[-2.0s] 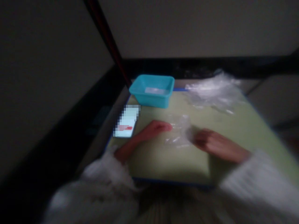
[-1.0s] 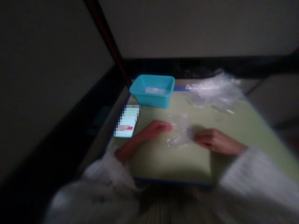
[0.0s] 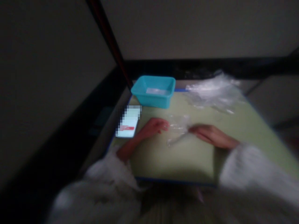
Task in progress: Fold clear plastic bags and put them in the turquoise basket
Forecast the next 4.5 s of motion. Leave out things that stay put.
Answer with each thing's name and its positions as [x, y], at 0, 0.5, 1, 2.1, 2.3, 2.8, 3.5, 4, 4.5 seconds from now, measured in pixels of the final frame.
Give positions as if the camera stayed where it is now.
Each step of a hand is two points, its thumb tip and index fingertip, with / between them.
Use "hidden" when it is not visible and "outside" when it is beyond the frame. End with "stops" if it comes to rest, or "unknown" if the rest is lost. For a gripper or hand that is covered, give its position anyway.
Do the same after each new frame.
clear plastic bag: [178, 129] [179, 124] [180, 125] [182, 126] [182, 125] [182, 125] [181, 125] [180, 124] [176, 121]
left hand: [166, 125]/[169, 126] [164, 123]/[165, 124] [164, 125]/[166, 123] [185, 118]/[186, 117] [180, 119]/[181, 115] [172, 118]/[174, 112] [172, 117]/[174, 110] [170, 116]/[172, 109] [192, 130]/[193, 120]
right hand: [196, 135]/[190, 134] [194, 124]/[197, 128] [194, 125]/[197, 126] [194, 128]/[190, 114] [194, 128]/[192, 113] [195, 124]/[195, 114] [196, 124]/[193, 116] [182, 136]/[183, 119] [184, 134]/[184, 119]

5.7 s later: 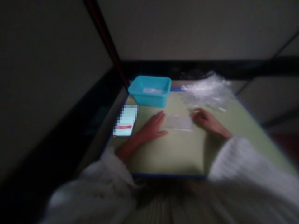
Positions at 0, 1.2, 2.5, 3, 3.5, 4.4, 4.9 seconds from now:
clear plastic bag: [178, 123] [177, 128] [176, 129] [176, 127] [176, 127] [176, 124] [174, 124]
left hand: [166, 133]/[165, 116] [176, 139]/[172, 122] unknown
right hand: [195, 118]/[192, 112] [186, 137]/[189, 137] [189, 139]/[191, 143] [189, 139]/[187, 140] [187, 139]/[183, 137] [183, 123]/[185, 118] [175, 134]/[174, 122]

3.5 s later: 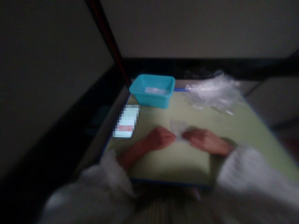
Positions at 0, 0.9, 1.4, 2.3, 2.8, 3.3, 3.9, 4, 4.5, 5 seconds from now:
left hand: [175, 141]/[173, 142] [172, 130]/[171, 116] [173, 129]/[171, 117] [177, 139]/[180, 125] [178, 140]/[178, 125] [176, 143]/[177, 125] [177, 147]/[179, 128] [177, 147]/[180, 128] [176, 147]/[178, 127] [175, 142]/[179, 127]
right hand: [190, 143]/[185, 141] [186, 126]/[189, 121] [178, 138]/[176, 125] [177, 143]/[177, 123] [177, 143]/[177, 123] unknown

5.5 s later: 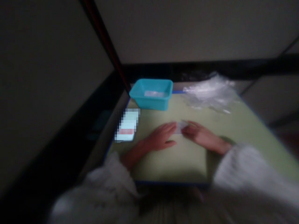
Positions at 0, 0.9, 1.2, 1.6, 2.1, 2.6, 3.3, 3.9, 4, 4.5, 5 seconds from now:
clear plastic bag: [180, 128] [181, 127] [181, 129] [181, 128] [180, 129] [179, 128] [171, 119] [178, 120] [178, 120] [179, 122] [183, 121]
left hand: [175, 143]/[178, 128] [175, 129]/[172, 132] [175, 130]/[173, 132] [175, 131]/[173, 118] [175, 134]/[177, 125] [175, 133]/[175, 120] [168, 125]/[167, 111] [151, 109]/[150, 104] [148, 108]/[148, 103] [144, 108]/[146, 103] [147, 112]/[148, 108]
right hand: [185, 136]/[183, 137] [187, 126]/[187, 120] [184, 128]/[182, 126] [184, 130]/[182, 126] [184, 131]/[181, 126] [183, 130]/[179, 122] [174, 121]/[171, 113] [180, 121]/[177, 113] [181, 121]/[178, 114] [181, 123]/[178, 116] [185, 121]/[184, 113]

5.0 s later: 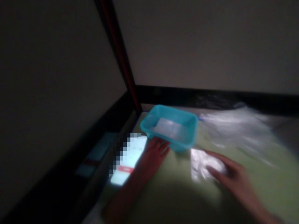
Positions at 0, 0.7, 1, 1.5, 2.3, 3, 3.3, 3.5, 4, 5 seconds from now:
clear plastic bag: [206, 166] [233, 148] [202, 153] [198, 156] [193, 154] [191, 153] [191, 154] [191, 154] [190, 151] [194, 151]
turquoise plastic basket: [170, 128] [196, 148] [200, 152] [204, 155] [205, 157] [204, 158] [205, 158] [204, 158] [204, 159] [208, 164]
left hand: [158, 144]/[159, 139] [169, 159]/[172, 144] [172, 163]/[174, 147] [175, 165]/[177, 148] [176, 168]/[179, 150] [176, 169]/[178, 152] [176, 169]/[178, 153] stops
right hand: [209, 166]/[205, 154] [239, 145]/[234, 131] [212, 146]/[197, 128] [204, 155]/[188, 134] [201, 158]/[180, 142] [195, 157]/[184, 150] [195, 155]/[185, 150] [192, 156]/[191, 160] [196, 163]/[191, 157] [199, 173]/[182, 162]

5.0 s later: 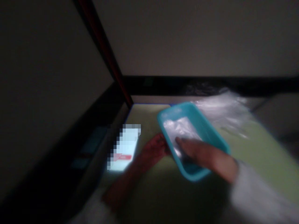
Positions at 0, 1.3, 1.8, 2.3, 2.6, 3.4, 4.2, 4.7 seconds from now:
clear plastic bag: [182, 134] [181, 139] [181, 139] [161, 113] stops
turquoise plastic basket: [193, 141] [191, 140] [189, 140] [185, 136] [173, 123] [157, 112] stops
left hand: [164, 152]/[167, 138] [162, 152]/[165, 138] [161, 152]/[164, 138] [159, 149]/[163, 134] [154, 141]/[155, 128] [151, 131]/[150, 121] [170, 144]/[172, 139] [172, 145]/[172, 142]
right hand: [188, 153]/[173, 146] [197, 145]/[182, 144] [198, 141]/[188, 144] unknown

